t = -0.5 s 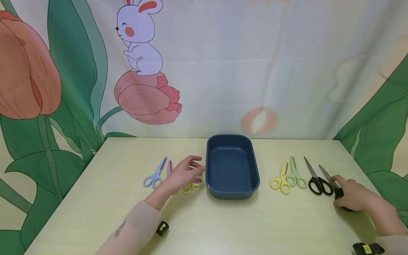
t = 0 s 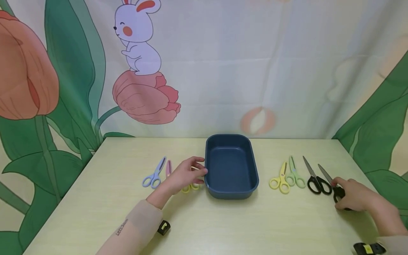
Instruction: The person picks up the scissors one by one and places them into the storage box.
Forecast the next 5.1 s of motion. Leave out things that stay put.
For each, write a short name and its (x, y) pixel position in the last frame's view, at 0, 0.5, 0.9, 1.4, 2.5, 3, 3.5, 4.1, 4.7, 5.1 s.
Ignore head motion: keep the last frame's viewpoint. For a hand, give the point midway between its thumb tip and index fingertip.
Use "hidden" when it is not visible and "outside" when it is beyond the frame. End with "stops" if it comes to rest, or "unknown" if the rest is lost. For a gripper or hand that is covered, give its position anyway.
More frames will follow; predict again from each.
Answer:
black-handled scissors: (335, 187) (337, 187) (339, 184) (326, 170) (289, 159) (274, 155) (252, 154) (234, 158) (226, 166) (223, 169)
right hand: (314, 188) (314, 189) (315, 187) (301, 176) (270, 167) (257, 164) (238, 163) (220, 166) (212, 171) (210, 172)

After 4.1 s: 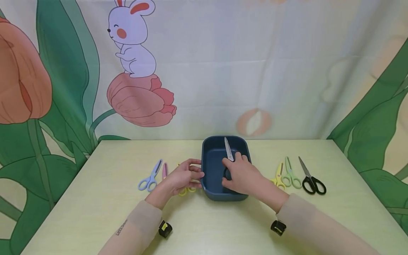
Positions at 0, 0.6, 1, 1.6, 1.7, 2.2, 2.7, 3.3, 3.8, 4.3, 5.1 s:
black-handled scissors: (231, 160) (222, 168) (220, 170) stops
right hand: (217, 168) (209, 173) (207, 174) (206, 172) (207, 171) (215, 166) (234, 156) (260, 157) (278, 165) (293, 174) (287, 177)

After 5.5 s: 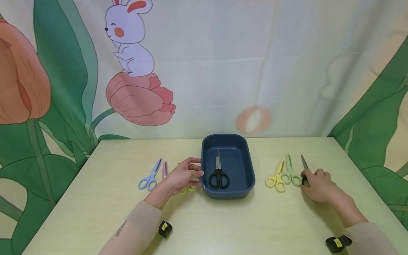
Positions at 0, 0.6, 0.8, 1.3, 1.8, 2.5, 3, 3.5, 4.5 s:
black-handled scissors: (309, 174) (309, 169) (309, 165) (300, 162) (284, 159) (258, 154) (239, 157) (232, 163) (234, 174)
right hand: (287, 174) (285, 172) (283, 169) (275, 167) (262, 164) (241, 162) (225, 166) (219, 169) (219, 175)

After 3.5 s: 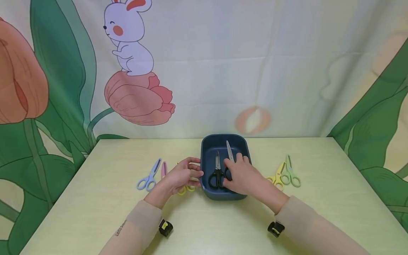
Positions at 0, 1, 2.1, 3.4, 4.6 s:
black-handled scissors: (232, 163) (234, 174) stops
right hand: (218, 170) (218, 175) (223, 164) (267, 168) (271, 173)

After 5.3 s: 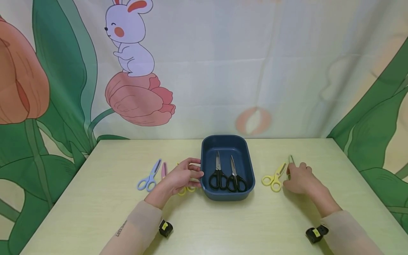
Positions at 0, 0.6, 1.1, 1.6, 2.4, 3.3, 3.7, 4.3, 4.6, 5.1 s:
light green scissors: (293, 171) (293, 166) (289, 159) (277, 154) (250, 152) (235, 159) (233, 166) (235, 171) stops
right hand: (274, 173) (271, 168) (266, 163) (257, 160) (236, 161) (224, 167) (221, 173) (221, 176) (221, 170) (226, 161)

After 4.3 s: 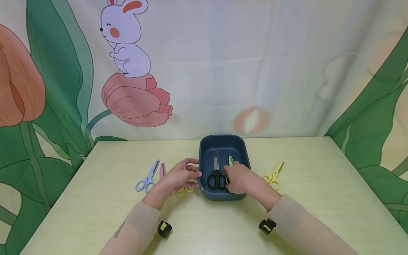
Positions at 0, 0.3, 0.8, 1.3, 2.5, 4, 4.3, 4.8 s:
yellow scissors: (274, 177) (274, 177) (274, 177) hidden (271, 171) (271, 168) (270, 164) (263, 159)
right hand: (219, 176) (219, 170) (224, 161) (243, 155) (256, 172) (254, 170) (252, 166) (247, 164)

